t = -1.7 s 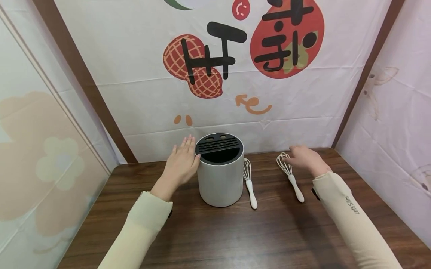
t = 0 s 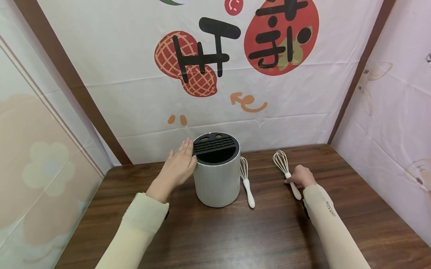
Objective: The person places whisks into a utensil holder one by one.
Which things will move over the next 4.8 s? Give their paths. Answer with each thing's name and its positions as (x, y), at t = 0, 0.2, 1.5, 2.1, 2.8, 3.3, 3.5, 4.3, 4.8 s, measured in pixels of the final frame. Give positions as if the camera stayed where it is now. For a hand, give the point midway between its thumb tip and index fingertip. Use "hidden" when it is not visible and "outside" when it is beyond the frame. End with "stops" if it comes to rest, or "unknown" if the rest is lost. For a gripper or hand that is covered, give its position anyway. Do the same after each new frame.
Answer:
white whisk: (288, 176) (288, 175) (289, 175) (287, 175) (282, 173) (279, 171) (278, 170) (278, 168) (278, 165)
right hand: (279, 183) (279, 183) (281, 181) (279, 180) (273, 176) (270, 174) (270, 174) (270, 171) (269, 168)

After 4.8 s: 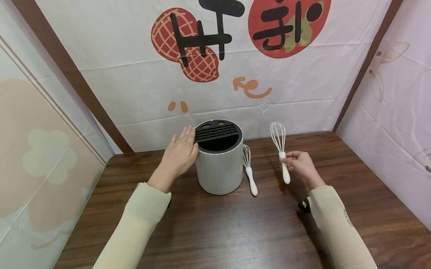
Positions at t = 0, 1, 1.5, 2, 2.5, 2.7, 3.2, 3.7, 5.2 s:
white whisk: (282, 155) (281, 151) (280, 148) (278, 146) (277, 144) (276, 142) (274, 141) (272, 140) (263, 133)
right hand: (273, 158) (271, 154) (270, 151) (268, 150) (266, 147) (266, 146) (264, 145) (261, 144) (253, 137)

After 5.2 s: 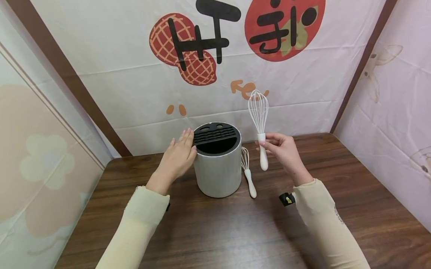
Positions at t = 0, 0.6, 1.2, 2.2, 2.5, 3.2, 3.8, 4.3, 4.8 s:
white whisk: (261, 134) (259, 133) (252, 131) (238, 126) (234, 123) (227, 117) (219, 114) (209, 122) (206, 126)
right hand: (251, 139) (249, 137) (243, 137) (228, 132) (224, 130) (216, 124) (207, 122) (199, 129) (197, 129)

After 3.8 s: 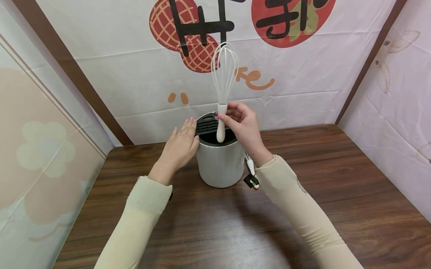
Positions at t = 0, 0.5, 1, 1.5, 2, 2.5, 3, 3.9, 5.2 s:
white whisk: (223, 103) (212, 112) (209, 117) (208, 118) (205, 132) (214, 134) (226, 133) stops
right hand: (211, 112) (203, 119) (200, 119) (199, 120) (196, 123) (208, 118) (223, 112) (241, 118) (249, 134)

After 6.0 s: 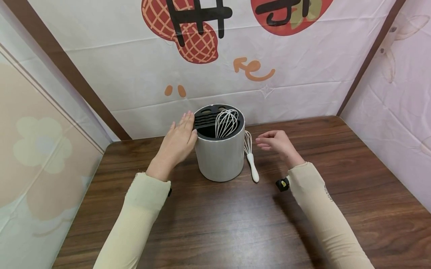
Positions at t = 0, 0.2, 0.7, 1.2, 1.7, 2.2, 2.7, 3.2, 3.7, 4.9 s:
white whisk: (250, 156) (250, 156) (250, 156) (250, 156) (250, 156) (250, 156) (250, 156) (252, 155) (253, 155) (255, 149)
right hand: (249, 139) (248, 141) (247, 147) (244, 154) (243, 158) (241, 161) (242, 161) (243, 161) (245, 160) (246, 155)

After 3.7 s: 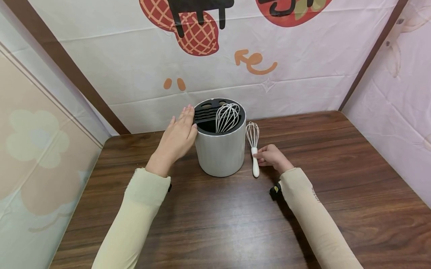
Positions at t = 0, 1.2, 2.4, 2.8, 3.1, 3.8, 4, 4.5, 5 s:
white whisk: (254, 150) (255, 144) (258, 135) (258, 132) (260, 131) (260, 126) (259, 125) (258, 120) (257, 114)
right hand: (245, 156) (247, 150) (249, 141) (249, 139) (251, 137) (251, 133) (250, 132) (247, 129) (245, 123)

